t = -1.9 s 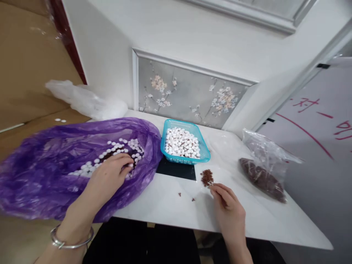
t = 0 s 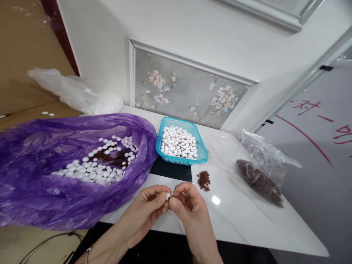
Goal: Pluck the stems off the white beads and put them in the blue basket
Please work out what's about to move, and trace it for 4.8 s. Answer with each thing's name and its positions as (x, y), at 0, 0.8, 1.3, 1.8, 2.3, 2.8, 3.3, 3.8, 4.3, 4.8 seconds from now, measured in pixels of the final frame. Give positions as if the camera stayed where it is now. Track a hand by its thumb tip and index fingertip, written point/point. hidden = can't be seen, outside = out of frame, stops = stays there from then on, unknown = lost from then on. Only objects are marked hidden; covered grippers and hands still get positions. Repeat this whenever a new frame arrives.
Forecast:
white bead: hidden hidden hidden hidden (169, 189) (168, 194) (169, 194) (170, 195) (165, 189) (174, 169)
small brown stem: hidden hidden hidden hidden (180, 199) (170, 198) hidden hidden hidden hidden
left hand: (169, 193)/(170, 191) (168, 193)/(168, 187) (164, 152)/(169, 140) (117, 173)/(125, 172) (170, 190)/(171, 188) (169, 192)/(170, 194) (170, 193)/(169, 193) (171, 196)/(169, 194) (168, 192)/(167, 185) (178, 170)/(176, 164)
right hand: (172, 197)/(178, 196) (191, 201)/(187, 204) (193, 203)/(191, 202) (194, 203)/(192, 204) (183, 199)/(180, 199) (172, 198)/(170, 203) (173, 199)/(172, 205) (172, 197)/(174, 199) (178, 198)/(173, 194) (177, 199)/(171, 200)

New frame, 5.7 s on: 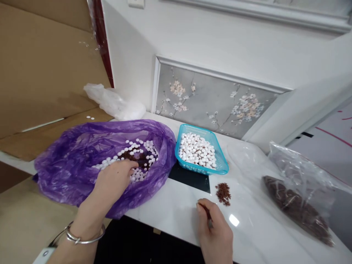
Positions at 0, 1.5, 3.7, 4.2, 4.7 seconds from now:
left hand: (132, 168)/(139, 166) (188, 195)/(189, 201) (206, 195)/(212, 191) (202, 214)/(212, 212) (122, 200)/(131, 183)
right hand: (200, 207)/(198, 205) (191, 204)/(190, 210) unknown

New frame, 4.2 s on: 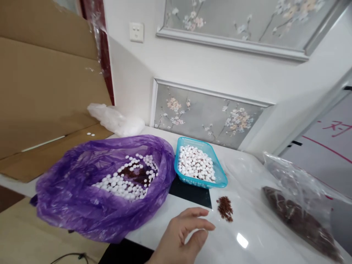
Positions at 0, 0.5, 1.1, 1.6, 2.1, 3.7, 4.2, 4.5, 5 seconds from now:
purple plastic bag of beads: (108, 185) (108, 186) (113, 188) (127, 185) (133, 171) (115, 179) (122, 183) (126, 183) (126, 184)
left hand: (205, 231)/(216, 229) (123, 221)/(133, 201) (118, 232)/(134, 224) unknown

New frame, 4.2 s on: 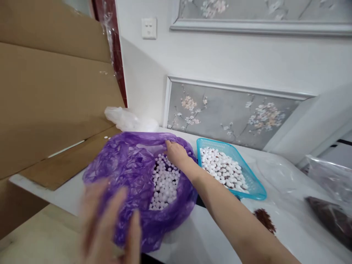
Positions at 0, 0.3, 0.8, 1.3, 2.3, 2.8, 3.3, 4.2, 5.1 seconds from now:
left hand: (137, 212)/(128, 187) (178, 222)/(180, 198) (175, 228)/(180, 206) (174, 228)/(182, 204) (173, 196)/(176, 187) (171, 195)/(172, 185) (172, 195)/(171, 179) (172, 195)/(172, 175) (170, 191)/(173, 182)
right hand: (164, 152)/(165, 146) (164, 155)/(165, 150) (155, 155)/(155, 150) (170, 146)/(164, 146) (173, 155)/(165, 156) (175, 154)/(166, 154) (174, 165)/(168, 169) (173, 160)/(167, 162) (197, 199)/(192, 201)

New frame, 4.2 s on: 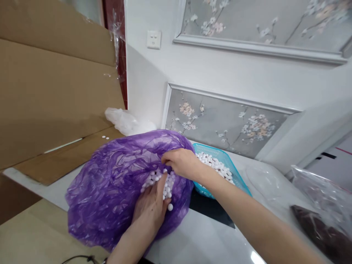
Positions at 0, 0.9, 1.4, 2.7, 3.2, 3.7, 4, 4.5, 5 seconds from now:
purple plastic bag of beads: (131, 189) (130, 189) (132, 193) (135, 184) (136, 185) (133, 188) (132, 186) (146, 183) (146, 183)
left hand: (164, 196)/(166, 177) (163, 192)/(167, 184) (167, 198)/(169, 185) (164, 231)/(175, 214) (154, 237)/(170, 232) (158, 237)/(174, 229) (163, 192)/(173, 185) (178, 183)/(182, 186) (200, 184)/(195, 178)
right hand: (168, 162)/(162, 164) (188, 201)/(183, 203) (188, 216)/(182, 216) (190, 199)/(176, 195) (183, 217)/(173, 214) (178, 186)/(169, 185) (193, 193)/(184, 191) outside/(280, 262) (277, 240)/(262, 233)

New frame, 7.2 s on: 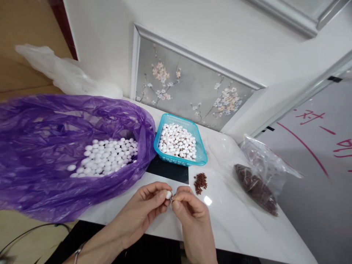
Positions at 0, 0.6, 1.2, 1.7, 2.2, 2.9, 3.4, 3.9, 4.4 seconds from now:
white bead: (168, 194) (168, 194) (166, 187) (176, 178) (154, 175) hidden hidden hidden hidden
left hand: (169, 192)/(171, 193) (169, 193)/(169, 192) (167, 189)/(167, 183) (180, 177)/(181, 174) (158, 140)/(164, 137) (87, 145)/(96, 137) (56, 149)/(69, 141) (108, 165)/(122, 164) (118, 160)/(126, 162)
right hand: (172, 200)/(172, 207) (170, 198)/(169, 205) (180, 193)/(178, 186) (176, 199)/(171, 194) (167, 207)/(164, 203) outside/(73, 249) (117, 239)/(115, 235) (123, 251)/(105, 258) (231, 156)/(224, 151)

